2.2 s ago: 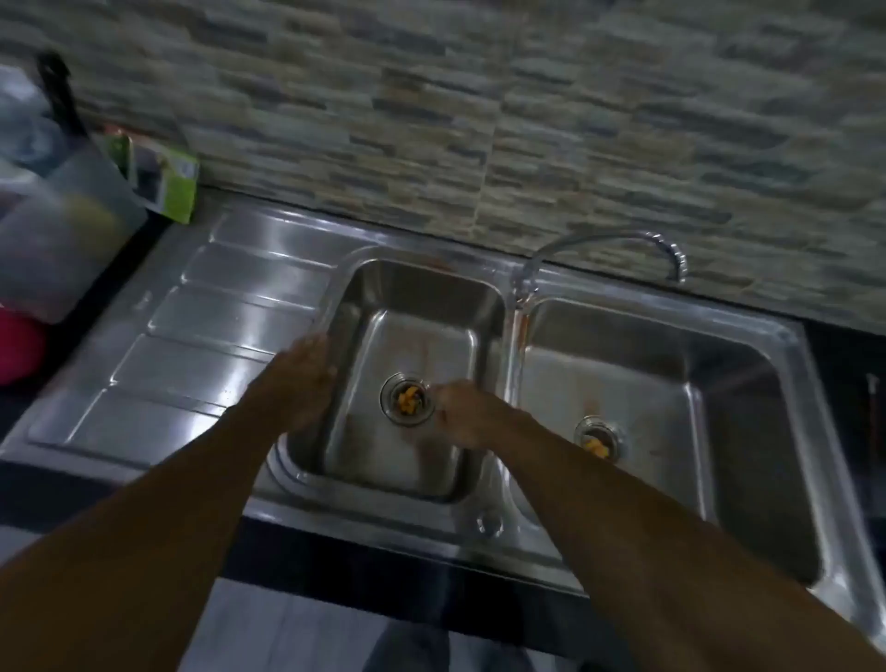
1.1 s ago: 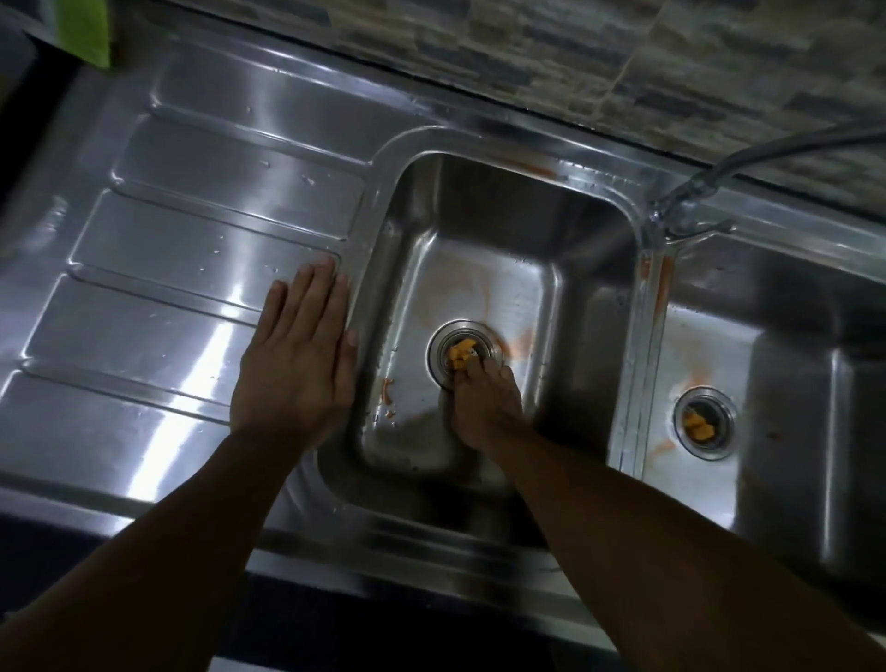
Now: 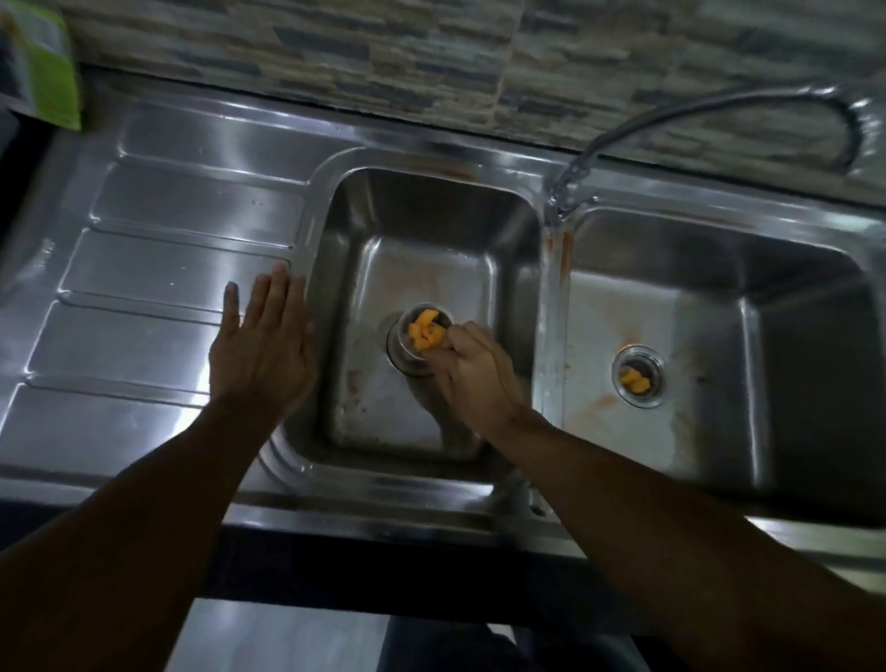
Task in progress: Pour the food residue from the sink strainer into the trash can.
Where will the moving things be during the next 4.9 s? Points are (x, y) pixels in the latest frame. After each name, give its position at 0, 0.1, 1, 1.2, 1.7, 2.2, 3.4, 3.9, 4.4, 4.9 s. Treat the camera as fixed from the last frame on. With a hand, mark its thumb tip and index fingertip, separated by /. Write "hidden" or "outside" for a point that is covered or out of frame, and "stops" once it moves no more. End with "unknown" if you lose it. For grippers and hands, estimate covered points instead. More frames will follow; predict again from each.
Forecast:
metal sink strainer cup: (425, 330) (441, 330) (602, 395) (592, 398) stops
metal sink strainer cup: (638, 377) (638, 377) (638, 377) (638, 377) (638, 377) (636, 374) (678, 408) (679, 419) stops
left hand: (310, 319)/(291, 277) (345, 325)/(318, 278) (597, 379)/(581, 334) (593, 382)/(581, 337) (602, 388)/(577, 328) (588, 371)/(579, 330) (578, 372)/(580, 333) (604, 391)/(599, 337) (780, 508)/(743, 479) (777, 502)/(738, 476)
right hand: (435, 361)/(430, 354) (459, 374)/(448, 359) (611, 419)/(608, 407) (597, 417)/(592, 401) (642, 398)/(635, 392) (631, 398)/(632, 400) (693, 422)/(691, 417) (713, 441)/(714, 439) (874, 432)/(860, 413) outside

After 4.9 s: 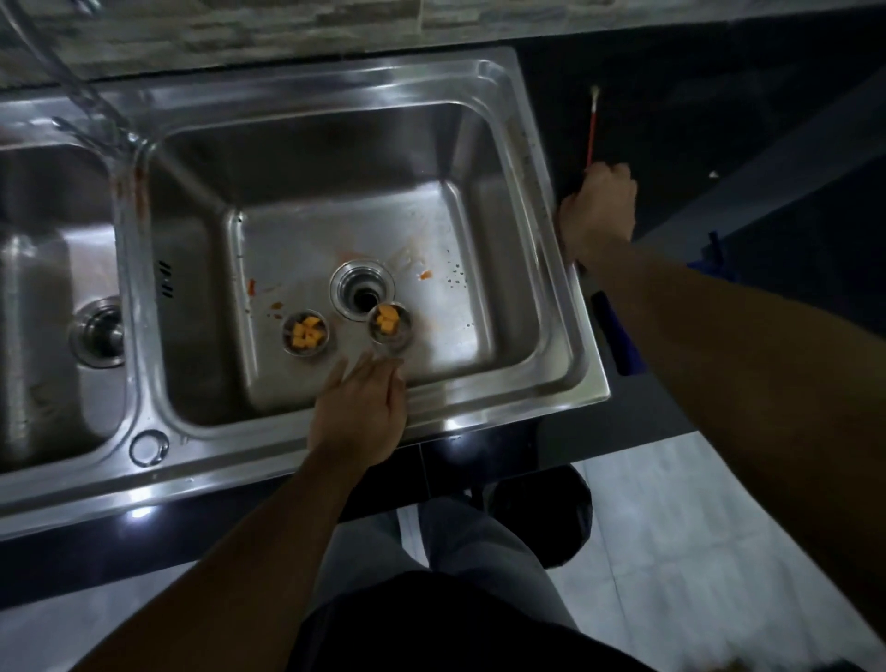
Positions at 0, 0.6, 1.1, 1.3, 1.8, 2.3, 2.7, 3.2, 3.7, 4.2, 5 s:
metal sink strainer cup: (306, 333) (306, 333) (306, 333) (306, 333) (314, 334) (320, 342) (449, 383) (623, 518) (563, 501) (545, 508) (548, 505)
thin red-handled brush: (588, 166) (445, 228) (383, 367) (384, 368) (384, 362) (411, 391) (560, 439) (739, 582) (639, 595) (572, 578) (584, 582)
left hand: (395, 376)/(396, 360) (395, 376)/(396, 350) (284, 369)/(271, 357) (302, 355)/(275, 333) (320, 362)/(313, 313) (332, 374)/(320, 320) (466, 434)/(447, 359) (635, 569)/(632, 487) (559, 531)/(569, 483) (539, 531)/(552, 493) (549, 524)/(556, 493)
right hand: (585, 201)/(593, 181) (464, 256)/(436, 213) (361, 343)/(355, 332) (373, 352)/(360, 332) (377, 361)/(370, 342) (389, 350)/(387, 335) (560, 412)/(560, 372) (744, 562)/(752, 525) (631, 555)/(630, 537) (560, 550)/(563, 536) (574, 547)/(571, 532)

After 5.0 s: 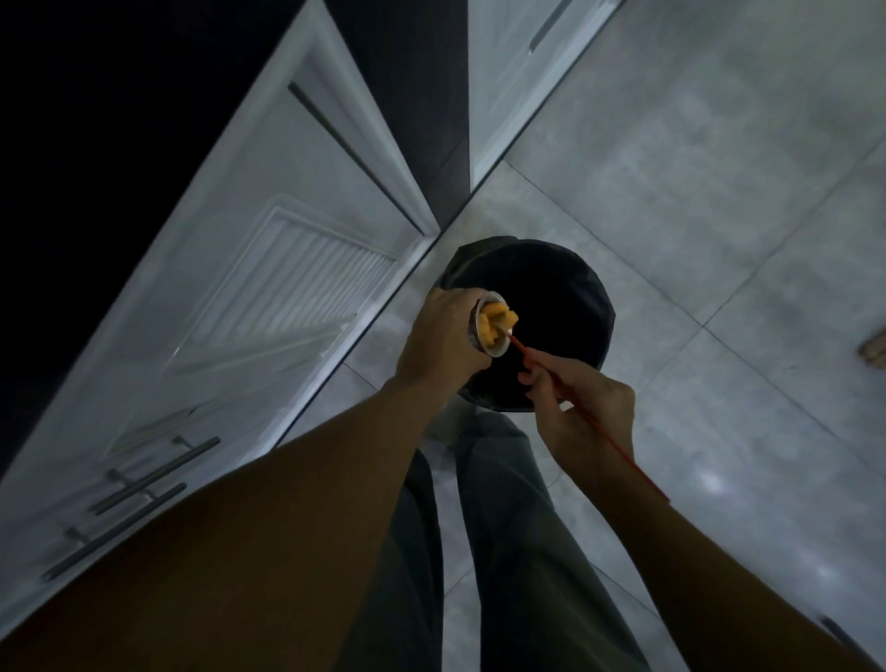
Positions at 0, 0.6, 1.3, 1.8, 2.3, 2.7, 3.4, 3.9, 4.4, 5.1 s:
metal sink strainer cup: (490, 324) (490, 330) (482, 337) (480, 332) (479, 339) (472, 345) (484, 349) (478, 339) hidden outside
thin red-handled brush: (581, 412) (582, 399) (595, 389) (585, 389) (578, 388) (605, 399) (608, 405) (644, 414) hidden outside
left hand: (502, 351)/(489, 299) (497, 361)/(485, 305) (487, 366)/(481, 311) (486, 363)/(478, 308) (484, 369)/(476, 313) (479, 378)/(467, 320) (486, 382)/(482, 320) (490, 389)/(463, 300) unknown
right hand: (542, 366)/(527, 345) (541, 357)/(527, 339) (548, 357)/(532, 342) (533, 358)/(516, 345) (527, 361)/(510, 349) (558, 371)/(547, 358) (563, 377)/(549, 362) (592, 378)/(571, 361) unknown

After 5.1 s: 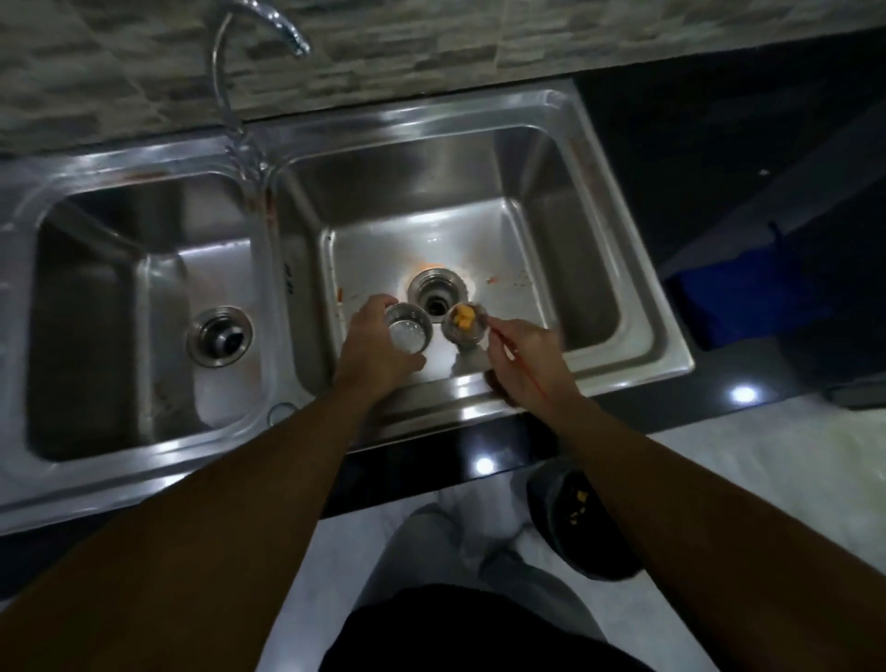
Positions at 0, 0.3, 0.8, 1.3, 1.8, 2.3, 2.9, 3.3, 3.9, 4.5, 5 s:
metal sink strainer cup: (464, 323) (464, 323) (464, 323) (464, 323) (472, 318) (471, 305) (702, 407) (746, 493) (664, 513) (614, 510) (612, 511)
thin red-handled brush: (519, 362) (514, 361) (518, 362) (536, 353) (536, 350) (556, 345) (816, 509) (855, 594) (712, 606) (658, 581) (659, 590)
left hand: (423, 361)/(396, 307) (419, 364)/(393, 319) (429, 368)/(392, 326) (448, 351)/(412, 296) (490, 342)/(461, 308) (488, 321)/(459, 279) (709, 453)/(692, 384) (744, 531)/(752, 465) (664, 541)/(667, 496) (612, 531)/(619, 495) (610, 527)/(616, 499)
right hand: (497, 330)/(482, 320) (497, 336)/(487, 329) (500, 334)/(489, 328) (518, 329)/(511, 325) (516, 318)/(511, 329) (543, 316)/(532, 302) (826, 472)/(819, 437) (870, 564)/(860, 533) (704, 571)/(701, 547) (654, 556)/(647, 538) (651, 560)/(649, 543)

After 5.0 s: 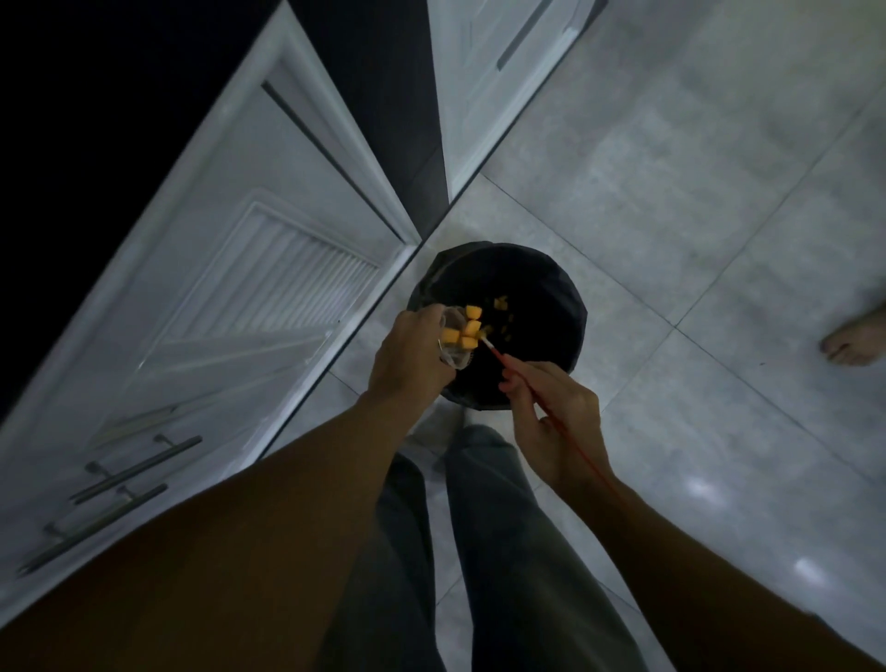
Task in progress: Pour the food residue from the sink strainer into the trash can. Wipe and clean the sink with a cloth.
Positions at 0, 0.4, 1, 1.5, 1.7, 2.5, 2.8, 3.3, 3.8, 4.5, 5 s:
metal sink strainer cup: (455, 337) (460, 338) (465, 339) (468, 348) (467, 349) (424, 376) outside outside outside outside outside
thin red-handled brush: (548, 413) (535, 413) (538, 411) (557, 427) (543, 414) (622, 427) hidden hidden outside outside hidden
left hand: (459, 363)/(451, 317) (465, 368)/(451, 315) (477, 362)/(461, 317) (474, 379)/(460, 330) (474, 379)/(458, 329) (460, 460)/(403, 323) unknown
right hand: (519, 378)/(507, 354) (507, 374)/(491, 354) (506, 370)/(486, 354) (509, 383)/(489, 369) (507, 374)/(488, 357) (563, 375)/(552, 325) unknown

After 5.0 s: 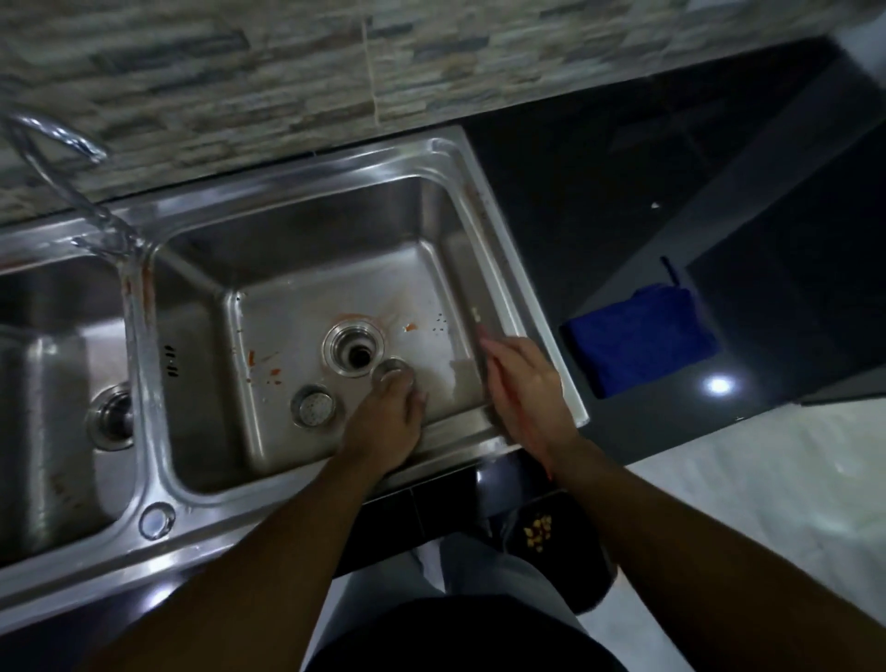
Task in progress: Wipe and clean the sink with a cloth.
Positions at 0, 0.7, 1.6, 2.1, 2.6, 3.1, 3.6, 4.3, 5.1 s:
thin red-handled brush: (512, 392) (547, 244) (537, 233) (537, 233) (537, 233) (537, 233) hidden hidden hidden
blue cloth: (641, 339) (641, 339) (646, 335) (624, 337) (493, 361) (139, 388) (110, 339) (115, 295) (135, 382)
left hand: (421, 396)/(417, 378) (486, 391)/(481, 389) (627, 367)/(609, 324) (602, 362)/(597, 323) (383, 422)/(374, 384) (117, 521)/(121, 476) (122, 508)/(139, 473) (132, 508)/(147, 473) (89, 503)/(114, 469)
right hand: (491, 362)/(486, 344) (559, 242)/(533, 206) (649, 363)/(636, 327) (614, 374)/(618, 302) (522, 391)/(497, 331) (169, 409)/(132, 362) (124, 364)/(105, 314) (126, 323)/(115, 285) (145, 421)/(125, 372)

